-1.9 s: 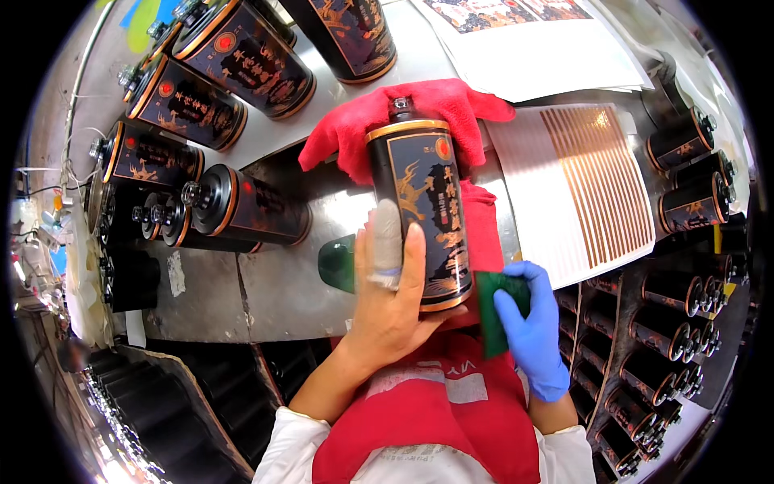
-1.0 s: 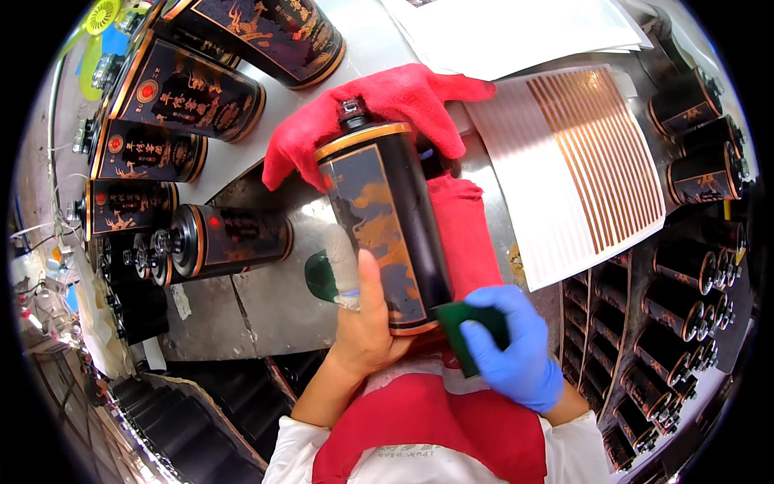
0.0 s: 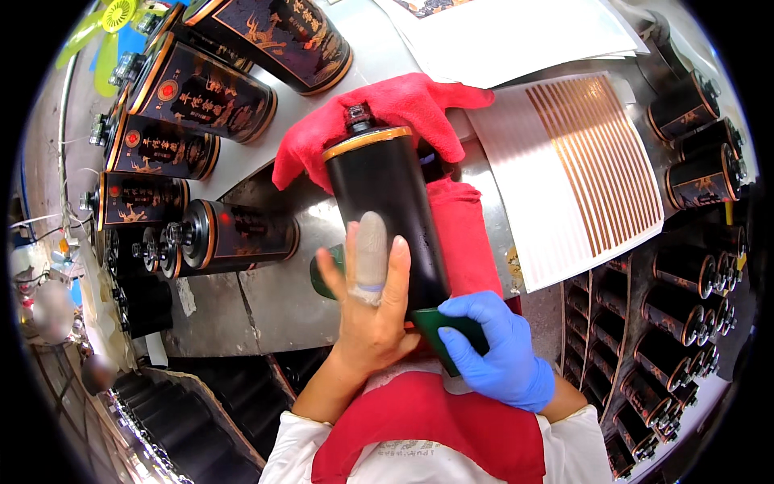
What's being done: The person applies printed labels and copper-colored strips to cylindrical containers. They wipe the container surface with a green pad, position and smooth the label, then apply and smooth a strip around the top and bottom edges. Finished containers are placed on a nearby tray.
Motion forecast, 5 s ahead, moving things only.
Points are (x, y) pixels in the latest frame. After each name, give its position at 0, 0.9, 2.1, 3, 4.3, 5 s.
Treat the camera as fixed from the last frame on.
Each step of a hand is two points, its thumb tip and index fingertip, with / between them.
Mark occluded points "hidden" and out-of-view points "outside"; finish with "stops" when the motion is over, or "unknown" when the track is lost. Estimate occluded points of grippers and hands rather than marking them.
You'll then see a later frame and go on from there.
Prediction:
black cylindrical bottle: (385, 220) (394, 225) (153, 241) (125, 245) stops
black cylindrical bottle: hidden hidden (124, 337) (131, 321) (391, 225) (398, 219)
green pad: (447, 335) (496, 184) (137, 232) (171, 376) (580, 9) (624, 82)
left hand: (434, 307)/(401, 242) (422, 310)/(347, 257) (170, 319)/(154, 331) (128, 304)/(120, 308) (383, 240)/(318, 187) (414, 260)/(332, 194)
right hand: (446, 333)/(445, 304) (461, 118)/(459, 127) (118, 240)/(121, 225) (163, 345)/(148, 329) outside outside

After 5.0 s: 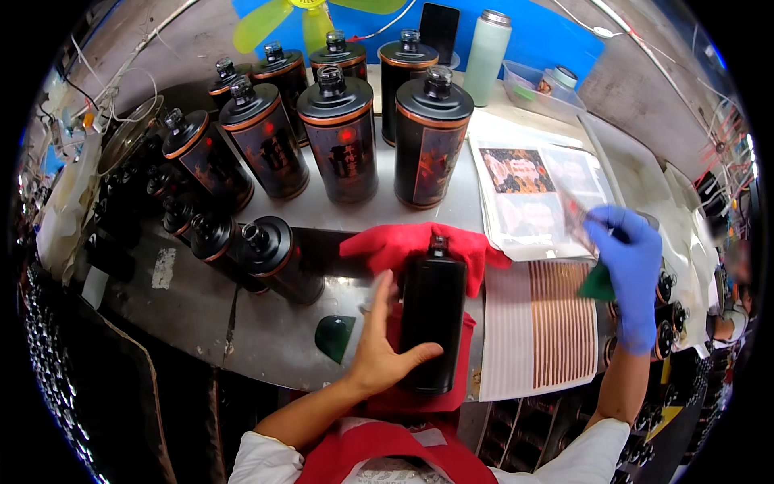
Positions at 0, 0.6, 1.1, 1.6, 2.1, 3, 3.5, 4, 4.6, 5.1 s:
green pad: (597, 283) (502, 341) (490, 323) (455, 390) (451, 397) (475, 393) (484, 389) (491, 360) (420, 336) (474, 308)
green pad: (335, 338) (335, 338) (335, 338) (335, 338) (335, 338) (335, 338) (335, 338) (335, 338) (336, 334) (401, 293)
dark printed label: (578, 218) (437, 343) (436, 316) (433, 310) (430, 315) (431, 324) stops
left hand: (433, 346)/(394, 279) (408, 313)/(415, 295) (406, 279)/(404, 273) (440, 357)/(414, 289) (439, 364)/(418, 291) (405, 265)/(412, 264) (400, 275)/(412, 263) (396, 315)/(391, 272) (342, 342)/(332, 320) (408, 283)/(399, 267)
right hand: (593, 225)/(595, 218) (471, 299)/(470, 289) (464, 284)/(464, 281) (434, 368)/(466, 299) (428, 376)/(464, 307) (449, 361)/(449, 318) (466, 356)/(464, 319) (517, 333)/(494, 325) (443, 351)/(417, 340) (474, 295)/(490, 275)

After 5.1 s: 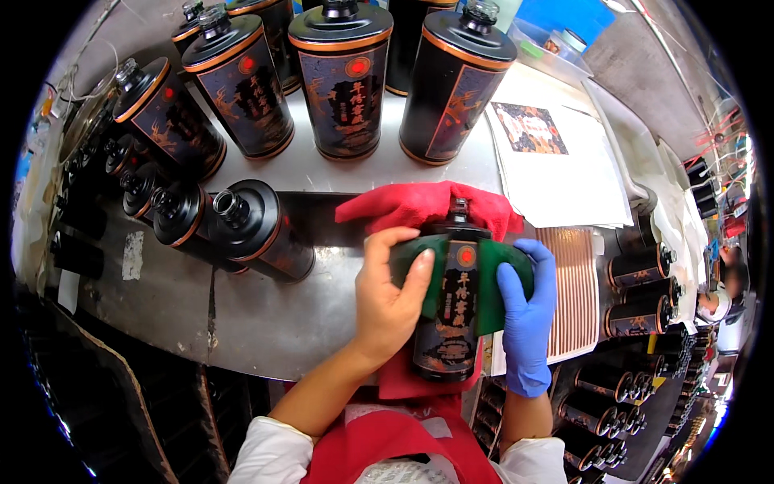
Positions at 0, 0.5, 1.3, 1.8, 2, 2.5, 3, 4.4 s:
green pad: (499, 282) (488, 315) (487, 311) (464, 394) (494, 263) (462, 392) (523, 237) (523, 389)
green pad: (420, 269) (412, 304) (395, 327) (331, 322) (345, 325) stops
dark printed label: (456, 302) (451, 306) (447, 301) (439, 303) (439, 303) (444, 303) (463, 306) (450, 303)
left hand: (426, 256)/(413, 237) (422, 297)/(404, 274) (388, 318)/(375, 301) (331, 318)/(316, 298) (396, 376)/(366, 308) (422, 356)/(414, 307) (427, 363)/(415, 320) (422, 363)/(397, 298)
right hand: (501, 269)/(515, 245) (487, 310)/(504, 283) (492, 302)/(500, 281) (474, 390)/(480, 387) (492, 276)/(499, 259) (464, 394)/(473, 387) (507, 264)/(520, 245) (535, 362)/(533, 357)

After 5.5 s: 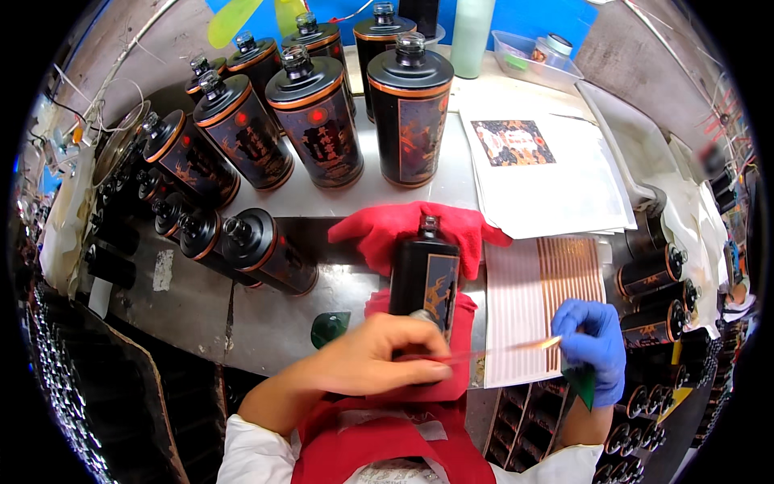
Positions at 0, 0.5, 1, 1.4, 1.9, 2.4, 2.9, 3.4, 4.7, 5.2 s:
black cylindrical bottle: (423, 284) (423, 284) (423, 284) (421, 286) (424, 295) (424, 300) (412, 310) (416, 309) (421, 308) (423, 305)
green pad: (580, 382) (564, 314) (564, 310) (567, 311) (567, 309) (554, 305) (526, 305) (527, 308) (487, 315) (498, 314)
dark printed label: (440, 290) (440, 290) (440, 290) (440, 290) (440, 290) (440, 290) (405, 318) (397, 293) (444, 316) (444, 310)
copper-colored strip: (502, 351) (474, 262) (473, 257) (477, 258) (480, 259) (471, 263) (443, 258) (438, 255) (426, 254) (432, 250)
left hand: (445, 370)/(439, 369) (404, 268)/(408, 256) (384, 256)/(401, 240) (412, 245)/(381, 201) (416, 242)/(393, 204) (409, 266)/(392, 222) (405, 401)/(383, 317) (417, 385)/(428, 351) (418, 400)/(412, 317) (419, 243)/(389, 196)
right hand: (556, 346)/(561, 340) (549, 271)/(548, 272) (552, 270)/(553, 273) (558, 271)/(559, 275) (559, 269)/(559, 273) (541, 263)/(540, 269) (506, 263)/(508, 269) (501, 258)/(503, 265) (461, 259)/(465, 265) (510, 292)/(489, 287)

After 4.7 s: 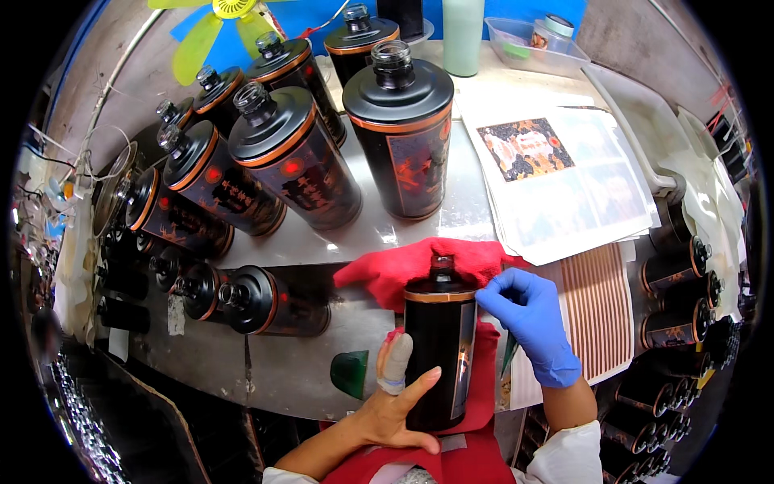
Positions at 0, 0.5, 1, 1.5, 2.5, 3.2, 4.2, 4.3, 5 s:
black cylindrical bottle: (439, 347) (440, 349) (444, 342) (441, 345) (435, 331) (434, 342) (439, 349) stops
green pad: (509, 351) (522, 338) (530, 329) (496, 312) (462, 302) (493, 322) (558, 449) (559, 451) outside
dark printed label: (463, 359) (464, 358) (468, 346) (453, 353) hidden (448, 347) (456, 360) stops
copper-colored strip: (440, 295) (446, 293) (447, 286) (442, 284) (421, 277) (435, 276) (442, 276) stops
copper-colored strip: hidden hidden hidden hidden hidden hidden (566, 360) (566, 364) (516, 476)
left hand: (441, 439)/(430, 362) (431, 284)/(392, 234) (484, 357)/(397, 272) (458, 429)/(418, 348) (460, 413)/(469, 376) (432, 430)/(400, 359) (417, 449)/(411, 374) (417, 457)/(415, 385) (536, 446)/(519, 465)
right hand: (479, 293)/(483, 297) (533, 315)/(510, 309) (527, 320)/(531, 281) (495, 300)/(505, 271) (469, 295)/(481, 264) (499, 305)/(502, 285) (570, 410)/(567, 395) (570, 413)/(566, 397) (598, 463)/(564, 470)

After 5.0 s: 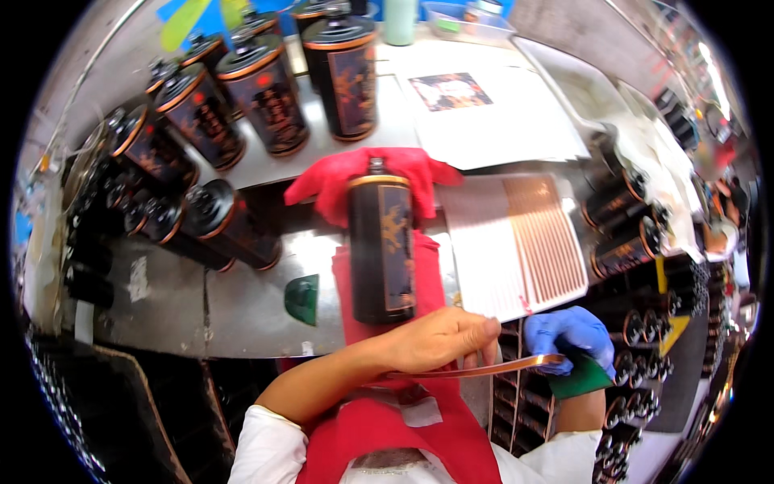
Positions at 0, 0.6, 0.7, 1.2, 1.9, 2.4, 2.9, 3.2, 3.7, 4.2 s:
green pad: (579, 376) (526, 341) (525, 338) (524, 332) (525, 331) (519, 325) (514, 328) (496, 338) (463, 347) (458, 349)
dark printed label: (395, 248) (395, 248) (395, 248) (395, 248) (394, 247) (396, 250) (388, 248) (364, 252) hidden hidden
copper-colored strip: (484, 369) (424, 326) (426, 323) (437, 316) (440, 316) (433, 320) (428, 325) (405, 329) (383, 330) (388, 329)
left hand: (494, 326)/(485, 365) (351, 342)/(349, 344) (352, 338)/(349, 339) (370, 325)/(363, 331) (383, 325)/(344, 274) (372, 332)/(344, 276) (406, 333)/(392, 266) (381, 336)/(335, 267) (381, 340)/(334, 268) (400, 334)/(369, 254)
right hand: (572, 335)/(536, 355) (502, 309)/(505, 309) (502, 305)/(505, 307) (505, 298)/(508, 301) (505, 299)/(508, 302) (497, 299)/(501, 301) (488, 302)/(497, 303) (466, 313)/(477, 310) (425, 323)/(435, 320) (418, 318)/(424, 317)

